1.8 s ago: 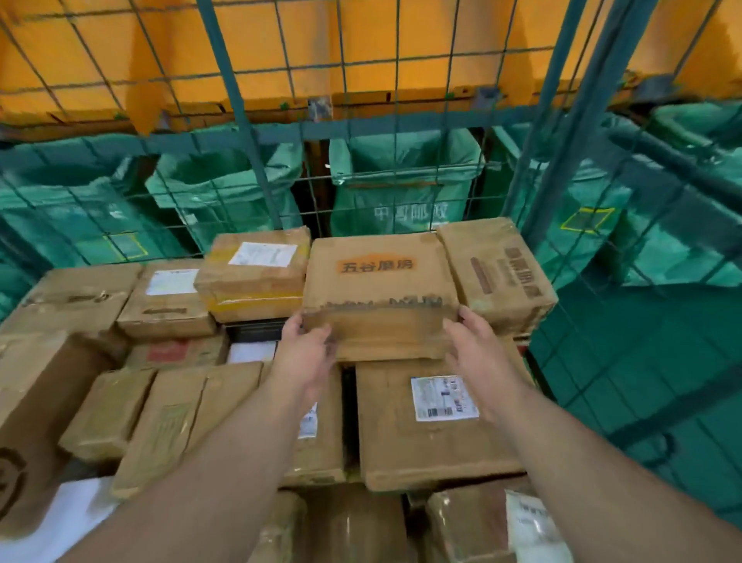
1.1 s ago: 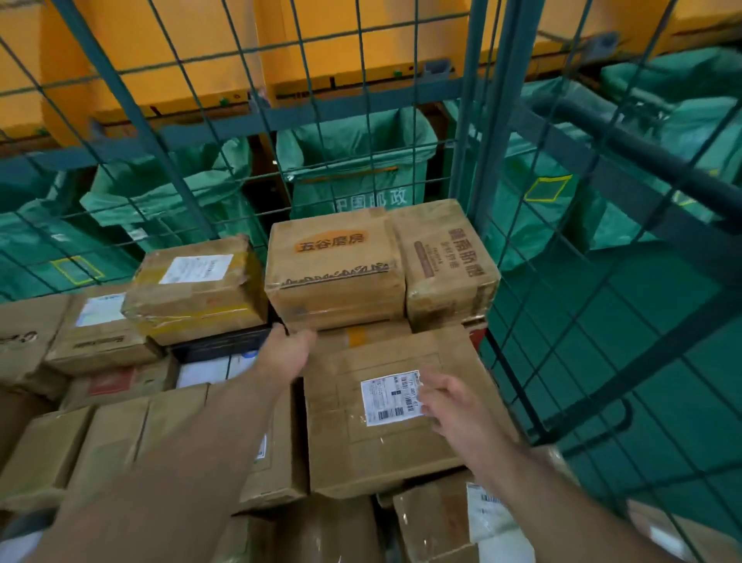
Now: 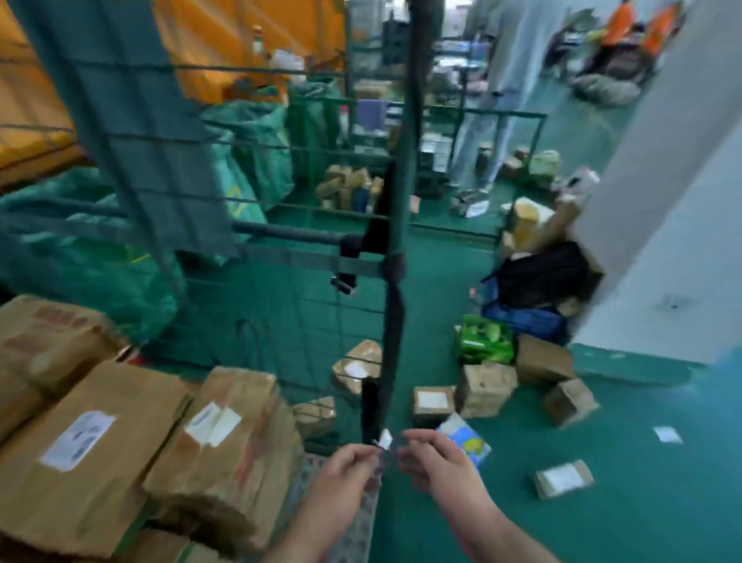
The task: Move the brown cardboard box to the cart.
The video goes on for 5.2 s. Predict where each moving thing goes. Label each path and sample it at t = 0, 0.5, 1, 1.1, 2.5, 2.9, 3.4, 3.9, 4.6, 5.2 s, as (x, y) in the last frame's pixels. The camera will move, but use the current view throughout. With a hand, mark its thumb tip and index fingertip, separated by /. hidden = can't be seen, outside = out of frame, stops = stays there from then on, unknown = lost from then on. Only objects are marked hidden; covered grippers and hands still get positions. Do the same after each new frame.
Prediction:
small brown box with blue print: (569, 402) (569, 402) (569, 402) (569, 402) (569, 402) (569, 402) (573, 402) (575, 406) (652, 425) outside
long narrow brown box with white tape: (563, 478) (563, 478) (563, 478) (563, 478) (563, 478) (563, 478) (563, 478) (567, 487) (699, 503) outside
left hand: (371, 457)/(380, 459) (596, 438)/(602, 444) (639, 414)/(642, 422) (637, 407)/(640, 413) (675, 351)/(669, 352) (629, 384)/(611, 368) (588, 413)/(573, 390) (586, 416)/(576, 393) (677, 407)/(646, 394) outside
right hand: (411, 451)/(400, 445) (668, 465)/(654, 457) (723, 456)/(706, 446) (723, 451)/(707, 443) (725, 406)/(715, 406) (638, 427)/(628, 429) (550, 438)/(555, 448) (558, 451)/(558, 459) (671, 442)/(667, 440) outside

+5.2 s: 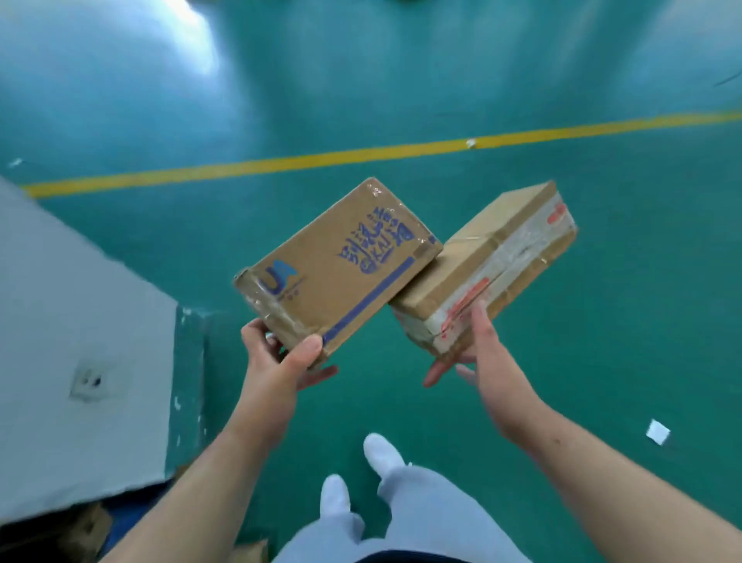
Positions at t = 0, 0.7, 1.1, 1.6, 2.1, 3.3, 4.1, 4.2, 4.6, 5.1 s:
small brown box with blue print: (339, 267) outside outside outside outside hidden hidden hidden hidden hidden
long narrow brown box with white tape: (487, 267) outside outside outside outside hidden hidden hidden hidden hidden
left hand: (316, 343)/(289, 322) (712, 493)/(647, 445) outside outside outside unknown
right hand: (476, 302)/(428, 332) outside outside outside outside unknown

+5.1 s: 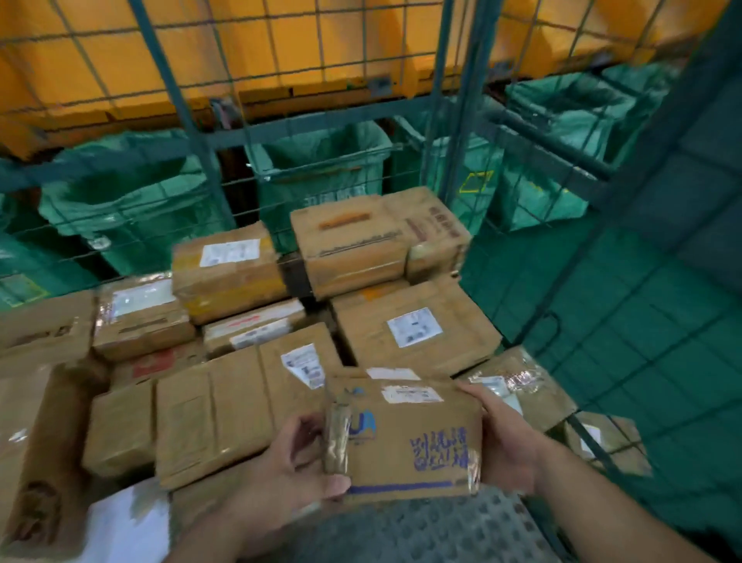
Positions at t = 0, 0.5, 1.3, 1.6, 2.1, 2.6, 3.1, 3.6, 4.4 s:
small brown box with blue print: (402, 435) (514, 301) (480, 272) (480, 273) (457, 243) (428, 187) (428, 187) (428, 187) hidden
left hand: (349, 497)/(331, 434) (438, 418)/(436, 402) (431, 423)/(413, 366) (434, 424)/(413, 371) (437, 422)/(412, 372) (432, 423)/(413, 373) (443, 406)/(420, 376) outside outside
right hand: (454, 382)/(426, 408) (532, 326)/(577, 320) (501, 270)/(506, 290) (503, 266)/(529, 288) (465, 275)/(511, 251) (443, 248)/(457, 230) (488, 375)/(485, 381) outside unknown

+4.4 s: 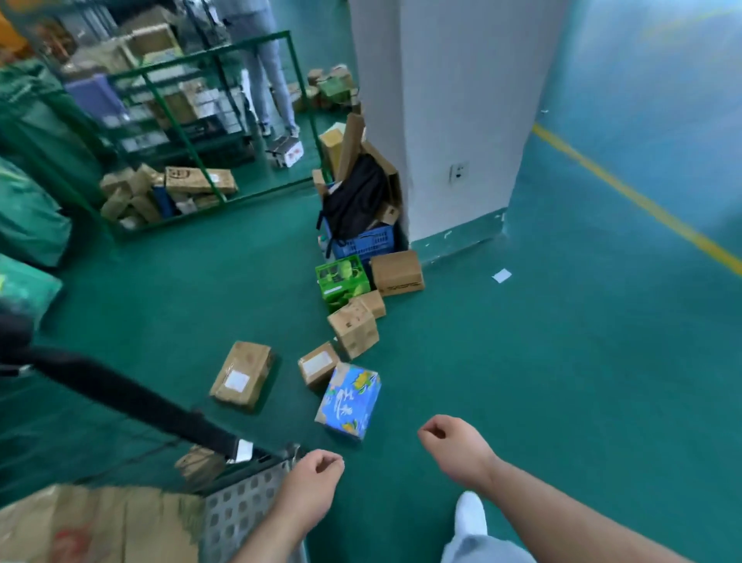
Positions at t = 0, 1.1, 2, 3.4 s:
wide brown box with white and blue label: (397, 273) (397, 273) (397, 273) (392, 244)
left hand: (342, 468)/(342, 474) (412, 247)/(413, 251) (389, 219)/(392, 224) (377, 254)/(374, 252)
right hand: (426, 433)/(424, 444) (493, 234)/(489, 242) (449, 207)/(447, 215) (418, 247)/(419, 248)

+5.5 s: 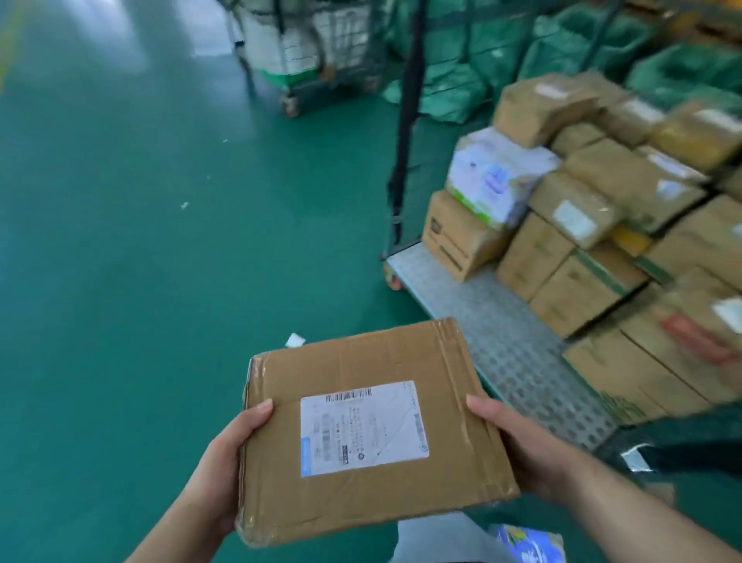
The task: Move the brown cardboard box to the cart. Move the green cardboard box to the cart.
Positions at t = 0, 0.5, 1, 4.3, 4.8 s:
wide brown box with white and blue label: (371, 430) (538, 285) (605, 227) hidden hidden

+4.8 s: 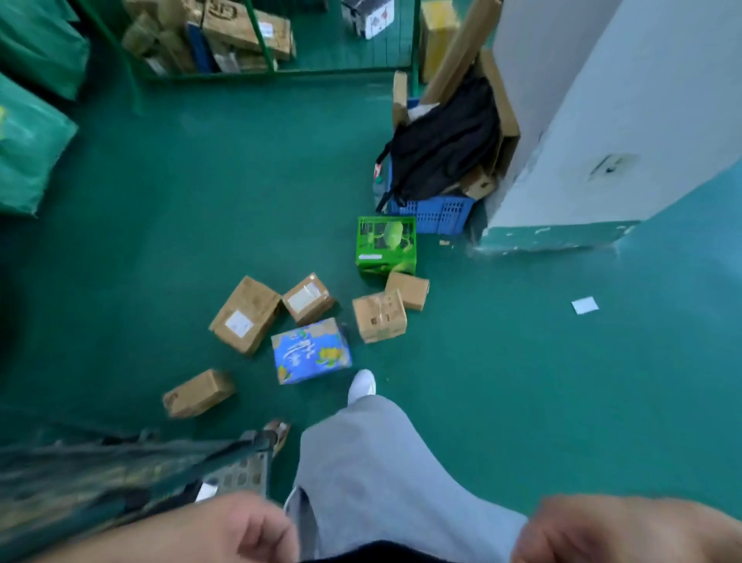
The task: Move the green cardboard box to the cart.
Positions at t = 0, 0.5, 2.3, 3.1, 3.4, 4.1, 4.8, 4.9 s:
green cartoon-printed cardboard box: (386, 245) (386, 245) (382, 236) (496, 237) (592, 268) outside outside hidden

